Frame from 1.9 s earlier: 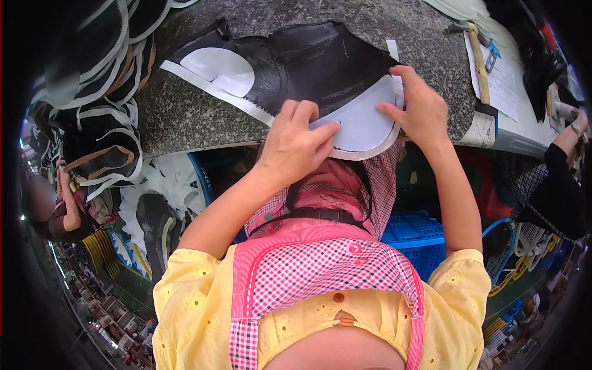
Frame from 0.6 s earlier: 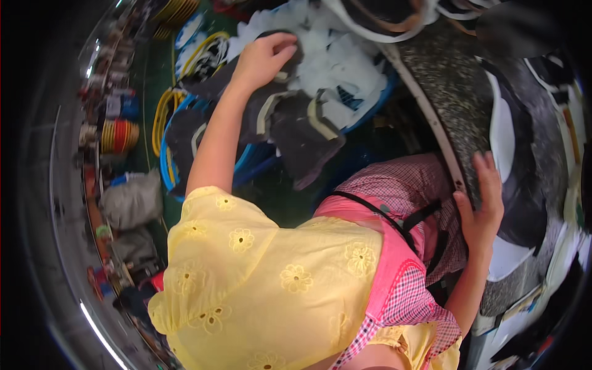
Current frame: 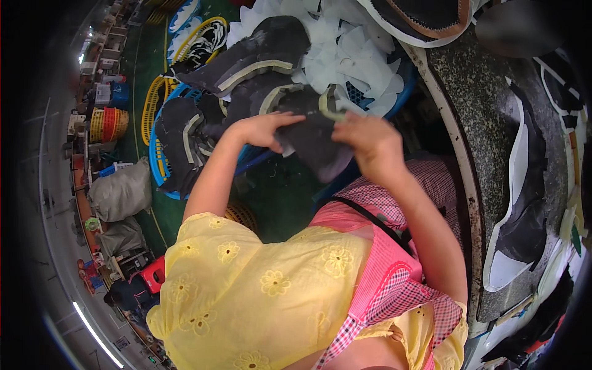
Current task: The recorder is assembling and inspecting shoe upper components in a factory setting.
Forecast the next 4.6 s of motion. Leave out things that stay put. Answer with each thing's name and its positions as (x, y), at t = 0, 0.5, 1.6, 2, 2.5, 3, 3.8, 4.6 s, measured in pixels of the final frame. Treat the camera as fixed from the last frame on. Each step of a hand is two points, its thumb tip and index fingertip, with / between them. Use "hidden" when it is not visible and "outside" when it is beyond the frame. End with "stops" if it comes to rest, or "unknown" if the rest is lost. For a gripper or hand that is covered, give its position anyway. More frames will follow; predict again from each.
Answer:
black leather boot upper with white trim: (523, 190) (523, 190) (524, 201) (457, 320) (481, 314) (514, 286) (504, 226) (491, 190)
dark gray fur boot lining: (314, 136) (306, 82) (514, 70) (576, 190) (539, 244) (539, 244) hidden (535, 161)
left hand: (276, 149)/(304, 117) (281, 130)/(281, 111) (526, 62)/(529, 30) (568, 186)/(585, 197) (539, 244)/(524, 265) (505, 252)/(511, 269) (511, 153)/(519, 138) (467, 121)/(472, 119)
right hand: (350, 144)/(339, 134) (338, 130)/(336, 60) (476, 203)/(527, 188) (486, 343)/(498, 328) (490, 350)/(506, 335) (464, 291)/(460, 292) (536, 252)/(532, 259) (516, 209)/(512, 210)

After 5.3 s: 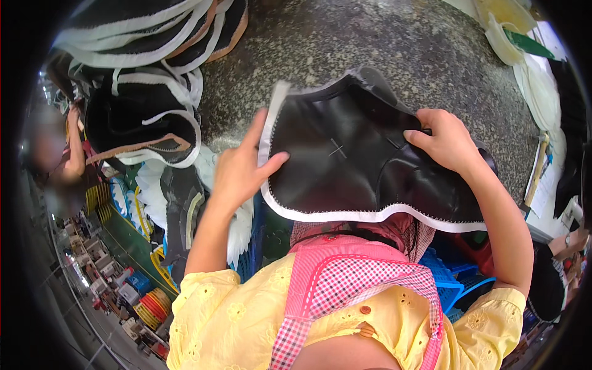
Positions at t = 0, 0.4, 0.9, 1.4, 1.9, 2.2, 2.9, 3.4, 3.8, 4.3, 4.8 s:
black leather boot upper with white trim: (370, 157) (382, 167) (376, 180) (378, 183) (398, 196) (410, 200) (414, 206) (399, 191) (405, 209) (398, 222) (403, 216)
dark gray fur boot lining: (375, 81) (386, 98) (370, 116) (377, 131) (466, 148) (479, 154) (487, 164) (492, 167) (497, 171) (482, 169) (486, 164)
left hand: (276, 161)/(262, 118) (363, 121)/(362, 99) (353, 139)/(345, 125) (355, 145)/(338, 139) (326, 133)/(323, 75) (340, 137)/(337, 82) (354, 125)/(348, 117) (378, 138)/(364, 130) (391, 183)/(411, 137) (397, 204)/(364, 173) (395, 200)/(391, 167)
right hand: (411, 134)/(421, 129) (409, 145)/(417, 130) (391, 150)/(407, 151) (394, 153)/(419, 153) (382, 157)/(405, 147) (390, 162)/(412, 157) (401, 157)/(422, 153) (430, 170)/(447, 161) (420, 178)/(437, 175) (412, 190)/(432, 180) (424, 190)/(439, 178)

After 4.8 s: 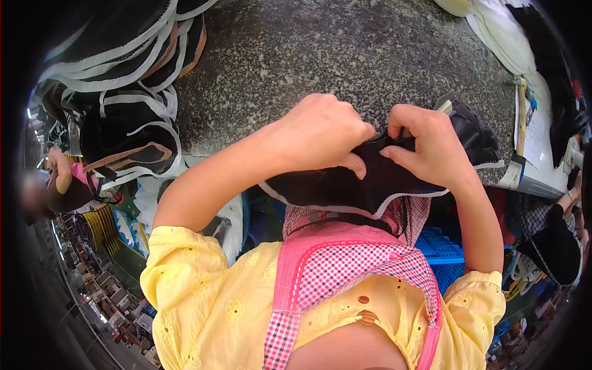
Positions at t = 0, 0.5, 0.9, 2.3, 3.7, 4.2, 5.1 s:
black leather boot upper with white trim: (373, 180) (371, 189) (373, 171) (374, 212) (390, 125) (408, 113) (366, 188)
dark gray fur boot lining: (447, 105) (450, 107) (453, 109) (407, 111) (441, 18) (442, 1) (391, 142)
left hand: (361, 166)/(350, 134) (347, 173)/(342, 148) (349, 150)/(339, 126) (321, 63)/(354, 127) (361, 126)/(372, 104) (392, 99)/(356, 81) (365, 178)/(350, 163)
right hand: (390, 149)/(402, 134) (390, 157)/(392, 143) (401, 139)/(405, 126) (403, 206)/(416, 182) (466, 157)/(468, 93) (507, 119)/(501, 76) (417, 180)/(414, 153)

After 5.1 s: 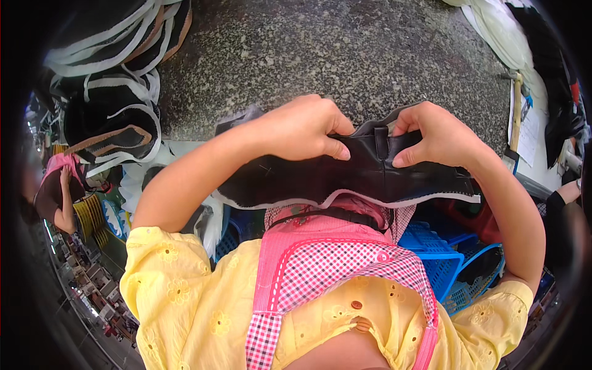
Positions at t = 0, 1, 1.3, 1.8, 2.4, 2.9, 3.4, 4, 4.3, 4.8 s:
black leather boot upper with white trim: (347, 173) (351, 159) (350, 156) (356, 155) (356, 149) (353, 145) (352, 153) (392, 153) (380, 158) (374, 132)
dark gray fur boot lining: (375, 125) hidden hidden hidden hidden (392, 83) hidden hidden hidden hidden
left hand: (344, 161)/(329, 146) (343, 139)/(341, 131) (359, 129)/(349, 119) (370, 127)/(370, 109) (379, 113)/(375, 107) (375, 102)/(368, 100) (387, 105)/(374, 102) (382, 132)/(357, 110) (368, 120)/(336, 98) (356, 83)/(345, 70)
right hand: (403, 166)/(400, 138) (387, 116)/(398, 104) (383, 116)/(397, 104) (386, 115)/(399, 103) (399, 107)/(413, 107) (420, 125)/(433, 122) (404, 97)/(418, 79) (412, 94)/(423, 94) (415, 87)/(423, 90) (436, 65)/(429, 88)

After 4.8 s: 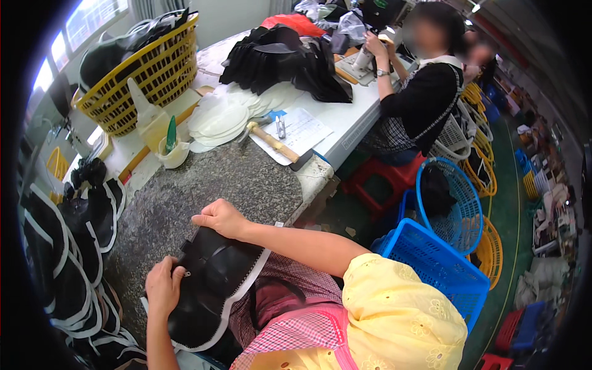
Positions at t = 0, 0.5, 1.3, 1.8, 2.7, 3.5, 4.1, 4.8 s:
black leather boot upper with white trim: (213, 277) (230, 285) (266, 301) (252, 292) (237, 281) (224, 280) (206, 303) (226, 217)
left hand: (182, 269)/(174, 269) (199, 294)/(178, 306) (288, 318)/(251, 327) (239, 287)/(212, 301) (235, 296)/(197, 290) (169, 227)/(174, 233) (137, 234)/(170, 262) (196, 248)/(178, 229)
right hand: (192, 222)/(210, 228) (199, 222)/(222, 221) (211, 231)/(232, 230) (215, 201)/(221, 198) (188, 236)/(212, 227) (198, 252)/(211, 228) (206, 284)/(216, 267) (220, 141)/(235, 150)

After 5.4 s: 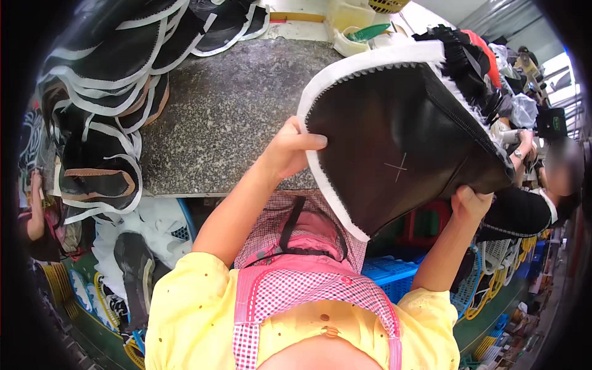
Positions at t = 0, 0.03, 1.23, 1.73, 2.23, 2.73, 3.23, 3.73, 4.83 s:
black leather boot upper with white trim: (402, 143) (399, 140) (381, 148) (384, 170) (393, 173) (306, 176) (305, 181) (303, 181) (321, 165)
dark gray fur boot lining: (467, 106) (468, 102) (401, 81) (378, 102) (412, 101) hidden hidden hidden hidden
left hand: (323, 140)/(334, 122) (322, 139)/(333, 120) (329, 103)/(333, 94) (358, 138)/(348, 94) (369, 134)/(374, 99) (317, 143)/(305, 122) (289, 144)/(278, 142) (284, 145)/(276, 143) (272, 158)/(260, 119)
right hand: (452, 193)/(472, 148) (455, 193)/(475, 148) (441, 158)/(447, 143) (432, 173)/(442, 158) (459, 192)/(470, 174) (335, 140)/(342, 128) (311, 151)/(316, 133) (311, 145)/(316, 134) (362, 165)/(370, 156)

